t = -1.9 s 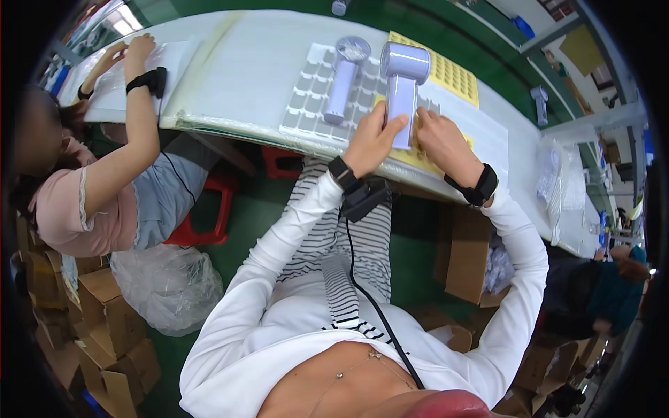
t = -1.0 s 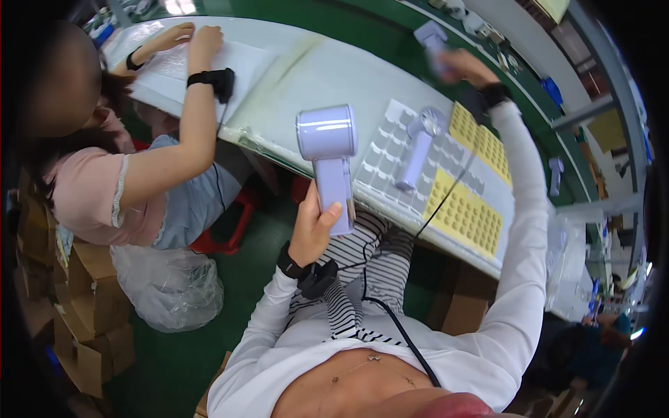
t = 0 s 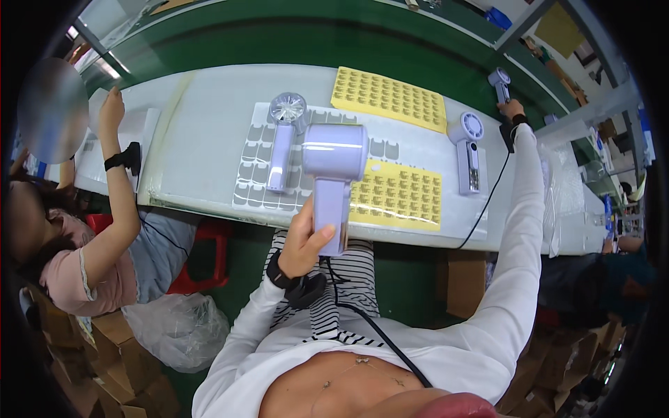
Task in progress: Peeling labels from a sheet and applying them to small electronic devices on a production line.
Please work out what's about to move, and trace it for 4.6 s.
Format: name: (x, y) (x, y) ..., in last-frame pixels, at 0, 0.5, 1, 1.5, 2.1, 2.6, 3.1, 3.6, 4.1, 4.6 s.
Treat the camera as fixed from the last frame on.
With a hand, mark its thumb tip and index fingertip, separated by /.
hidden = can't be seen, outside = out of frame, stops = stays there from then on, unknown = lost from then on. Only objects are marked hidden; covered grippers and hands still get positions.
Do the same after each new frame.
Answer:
lavender handheld fan: (333, 183) (331, 195) (235, 201) (181, 193) (164, 217) (195, 226) (139, 228) (138, 198) (296, 181) (334, 159)
lavender handheld fan: (502, 87) (485, 145) (472, 160) stops
left hand: (328, 226)/(332, 189) (324, 243)/(333, 211) (240, 254)/(246, 215) (186, 239)/(197, 206) (172, 255)/(177, 226) (196, 268)/(204, 246) (149, 258)/(157, 235) (138, 238)/(183, 200) (294, 208)/(308, 191) (338, 184)/(327, 174)
right hand: (494, 101)/(506, 104) (485, 167)/(490, 172) outside unknown

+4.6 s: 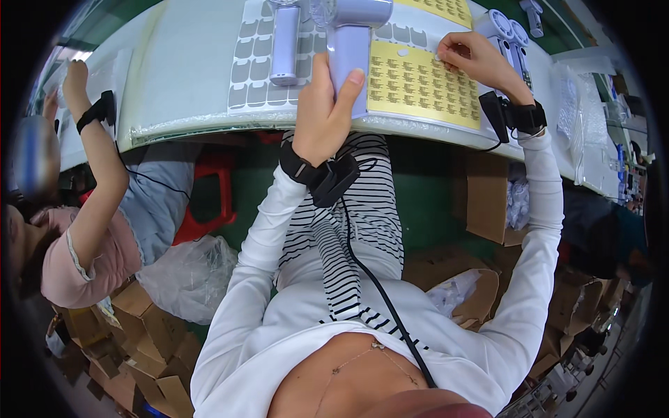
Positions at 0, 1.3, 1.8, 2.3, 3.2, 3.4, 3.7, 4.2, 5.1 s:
lavender handheld fan: (352, 44) (335, 38) (322, 36) (290, 44) (195, 50) (196, 47) (196, 46) (201, 49) (182, 74)
lavender handheld fan: (534, 18) (534, 18) (534, 18) (534, 18) (534, 18) (534, 18) (534, 18) outside (537, 76)
small printed label: (438, 59) (459, 50) (343, 88) (304, 109) hidden hidden hidden hidden hidden
left hand: (360, 70)/(343, 64) (344, 66)/(340, 71) (290, 38)/(335, 53) (254, 44)/(306, 55) (187, 67)/(193, 66) (182, 72)/(206, 64) (201, 63)/(214, 60) (213, 68)/(221, 62) (191, 99)/(205, 81)
right hand: (441, 54)/(442, 56) (466, 52)/(462, 51) (357, 76)/(360, 62) (316, 93)/(325, 66) (385, 49)/(384, 21) (381, 47)/(381, 16) (375, 76)/(372, 20) outside (540, 99)/(578, 93)

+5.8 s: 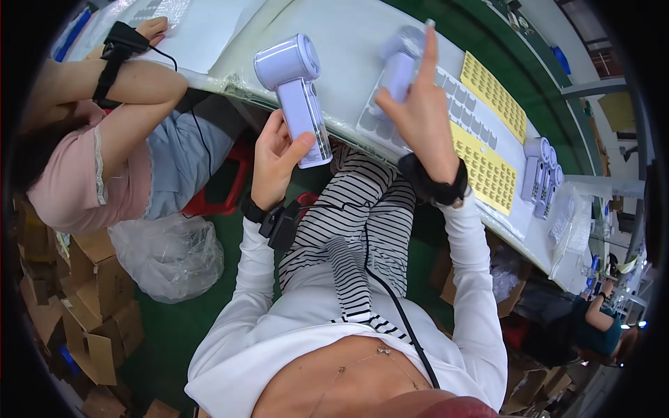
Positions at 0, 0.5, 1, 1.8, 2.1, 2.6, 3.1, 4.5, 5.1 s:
lavender handheld fan: (296, 96) (286, 100) (304, 97) (311, 99) (299, 103) (371, 95) (374, 96) (371, 94) (373, 106)
lavender handheld fan: (399, 68) (360, 52) stops
gray sticker: hidden hidden (424, 67) (424, 65) (438, 54) (416, 138) (427, 149) (417, 134) (395, 128)
left hand: (309, 132)/(305, 109) (297, 134)/(295, 110) (316, 136)/(312, 107) (326, 144)/(319, 110) (307, 133)/(321, 113) (369, 74)/(387, 69) (385, 77)/(397, 72) (382, 81)/(387, 66) (372, 81)/(385, 76)
right hand: (384, 93)/(437, 39) (428, 67)/(442, 28) (423, 64)/(429, 37) (423, 63)/(423, 34) (445, 62)/(458, 33) (427, 142)/(478, 47) (450, 149)/(479, 56) (439, 137)/(472, 46) (415, 101)/(522, 46)

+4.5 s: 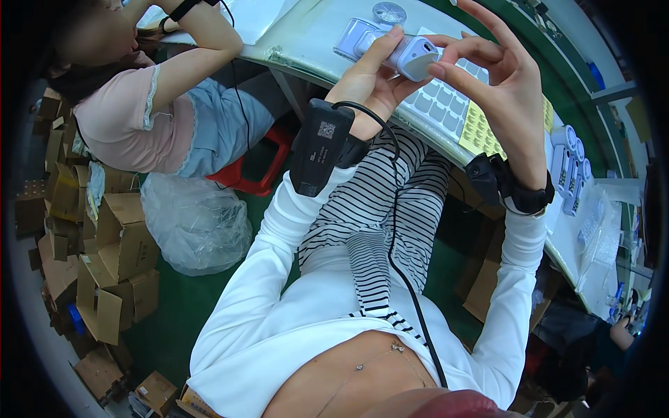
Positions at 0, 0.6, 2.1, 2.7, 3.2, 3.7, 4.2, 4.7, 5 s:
lavender handheld fan: (387, 49) (383, 49) (320, 6) stops
lavender handheld fan: (388, 18) (388, 18) (414, 45) (430, 84) (412, 85) (400, 83) (388, 79) (390, 78) (399, 64)
gray sticker: (420, 67) (404, 69) hidden hidden hidden hidden hidden hidden hidden
left hand: (391, 33)/(402, 32) (384, 34)/(399, 37) (405, 50)/(437, 54) (440, 103)/(448, 93) (422, 110)/(431, 97) (409, 114)/(422, 101) (402, 108)/(410, 92) (407, 111)/(414, 93) (416, 77)/(426, 72)
right hand: (437, 65)/(458, 0) (418, 45)/outside (520, 141)/(527, 121) (521, 128)/(526, 107) (497, 89)/(501, 72) (499, 91)/(504, 70) (501, 91)/(504, 66) (502, 89)/(503, 65) (512, 94)/(532, 61)

